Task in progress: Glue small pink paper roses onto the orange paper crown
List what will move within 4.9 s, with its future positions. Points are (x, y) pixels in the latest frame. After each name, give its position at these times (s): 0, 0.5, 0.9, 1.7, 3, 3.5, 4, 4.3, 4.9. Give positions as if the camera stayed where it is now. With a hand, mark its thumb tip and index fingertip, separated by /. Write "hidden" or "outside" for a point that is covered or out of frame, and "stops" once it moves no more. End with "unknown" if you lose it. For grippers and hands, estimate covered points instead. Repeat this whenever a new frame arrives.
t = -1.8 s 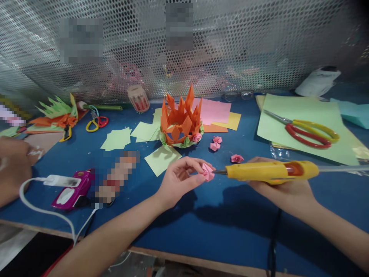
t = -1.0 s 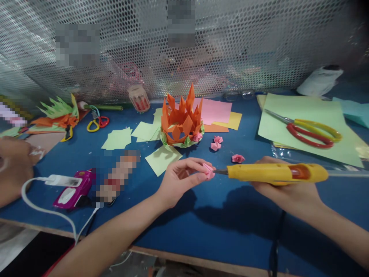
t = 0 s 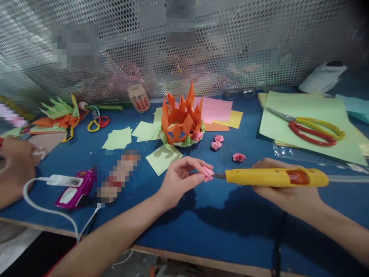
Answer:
yellow hot glue gun: (276, 178) (276, 180) (275, 180) (276, 180) (273, 180) (285, 138) (279, 152) stops
small pink paper rose: (208, 174) (207, 174) (207, 174) (206, 172) (187, 152) (174, 148) (172, 147) stops
left hand: (208, 178)/(203, 175) (207, 177)/(200, 169) (208, 178)/(202, 171) (207, 176)/(200, 168) (189, 158)/(181, 153) (176, 148)/(170, 146) (176, 147)/(169, 146) stops
right hand: (250, 181)/(254, 181) (249, 180)/(255, 179) (251, 179)/(255, 181) (253, 180)/(257, 181) (250, 183)/(252, 181) (263, 147)/(276, 158) (259, 146)/(279, 150) (204, 148)/(200, 135) (186, 146)/(188, 131)

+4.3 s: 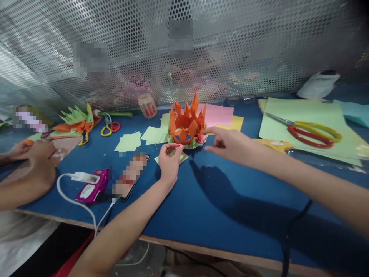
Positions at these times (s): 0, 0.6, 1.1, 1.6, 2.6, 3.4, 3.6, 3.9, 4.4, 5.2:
right hand: (208, 147)/(204, 137) (192, 146)/(194, 133) (185, 145)/(185, 141) (182, 149)/(184, 149) (184, 149)/(183, 151) (186, 150)/(184, 152) (185, 151)/(184, 151) (185, 151)/(184, 150) (182, 152)/(185, 149) (187, 150)/(183, 150)

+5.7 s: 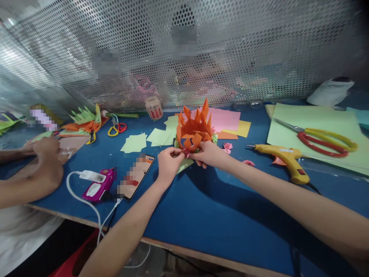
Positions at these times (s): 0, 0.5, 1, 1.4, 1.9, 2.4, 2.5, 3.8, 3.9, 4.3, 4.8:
small pink paper rose: (186, 153) (186, 152) (187, 153) (187, 153) (188, 154) (189, 155) (188, 155) (189, 153) (189, 153) (190, 150) (194, 146)
left hand: (186, 153)/(185, 154) (190, 156)/(184, 153) (191, 155)/(184, 155) (192, 156)/(185, 155) (192, 156)/(185, 155) (193, 157)/(185, 155) (193, 157)/(185, 155) (192, 155)/(185, 155) (192, 156)/(185, 154) (177, 143)/(171, 147) (173, 142)/(174, 144)
right hand: (189, 157)/(190, 155) (193, 155)/(193, 156) (195, 155)/(194, 159) (194, 155)/(194, 158) (196, 157)/(195, 158) (196, 157)/(195, 158) (196, 158)/(195, 159) (195, 155)/(193, 157) (196, 155)/(194, 158) (198, 149)/(198, 152) (202, 144)/(200, 146)

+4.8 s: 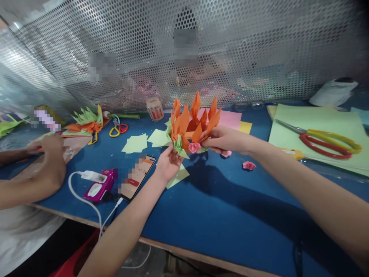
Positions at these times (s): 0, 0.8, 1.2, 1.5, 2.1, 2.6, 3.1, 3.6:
yellow hot glue gun: (295, 155) (295, 155) (295, 155) (295, 155) (284, 156) (279, 147) (260, 160) (261, 166)
small pink paper rose: (194, 147) (196, 137) (208, 135) stops
small pink paper rose: (249, 165) (249, 165) (248, 165) (226, 168) (205, 165) (208, 163) (210, 165) (211, 165)
orange paper crown: (192, 129) (175, 133) (184, 135) stops
left hand: (174, 143)/(175, 145) (180, 151)/(181, 145) (201, 162)/(210, 159) (224, 180)/(221, 167) (211, 168)/(209, 159) (211, 166)/(211, 160) (210, 165)/(213, 161) (211, 165)/(214, 163)
right hand: (203, 145)/(201, 147) (253, 117)/(249, 115) (248, 168)/(247, 165) (229, 172)/(225, 167) (274, 167)/(300, 174) (266, 162)/(265, 157) (250, 172)/(250, 175) (248, 178)/(249, 182)

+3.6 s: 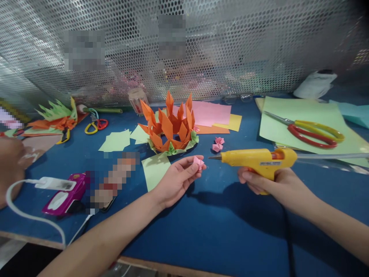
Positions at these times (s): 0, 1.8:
yellow hot glue gun: (261, 162) (259, 178)
left hand: (200, 163)/(203, 159) (203, 173)/(202, 166)
right hand: (242, 175)/(243, 179) (245, 187)/(253, 192)

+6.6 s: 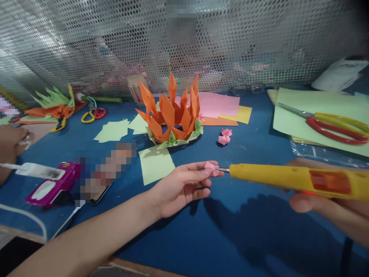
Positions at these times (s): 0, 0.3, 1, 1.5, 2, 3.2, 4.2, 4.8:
yellow hot glue gun: (300, 179) (299, 178) (231, 144) (219, 137) (217, 136) (218, 138) hidden (263, 126)
small pink paper rose: (212, 168) (212, 169) (196, 158) (192, 154) (192, 156) (190, 156) (195, 152) (184, 144)
left hand: (212, 173)/(219, 165) (213, 172)/(220, 166) (196, 160)/(200, 157) (193, 156)/(197, 153) (194, 157)/(197, 155) (192, 157)/(195, 154) (194, 152)/(202, 151) (185, 143)/(189, 144)
right hand: (291, 201)/(293, 195) (292, 201)/(293, 191) (223, 151)/(222, 151) (212, 146)/(210, 147) (212, 145)/(208, 142) (213, 146)/(212, 147) unknown

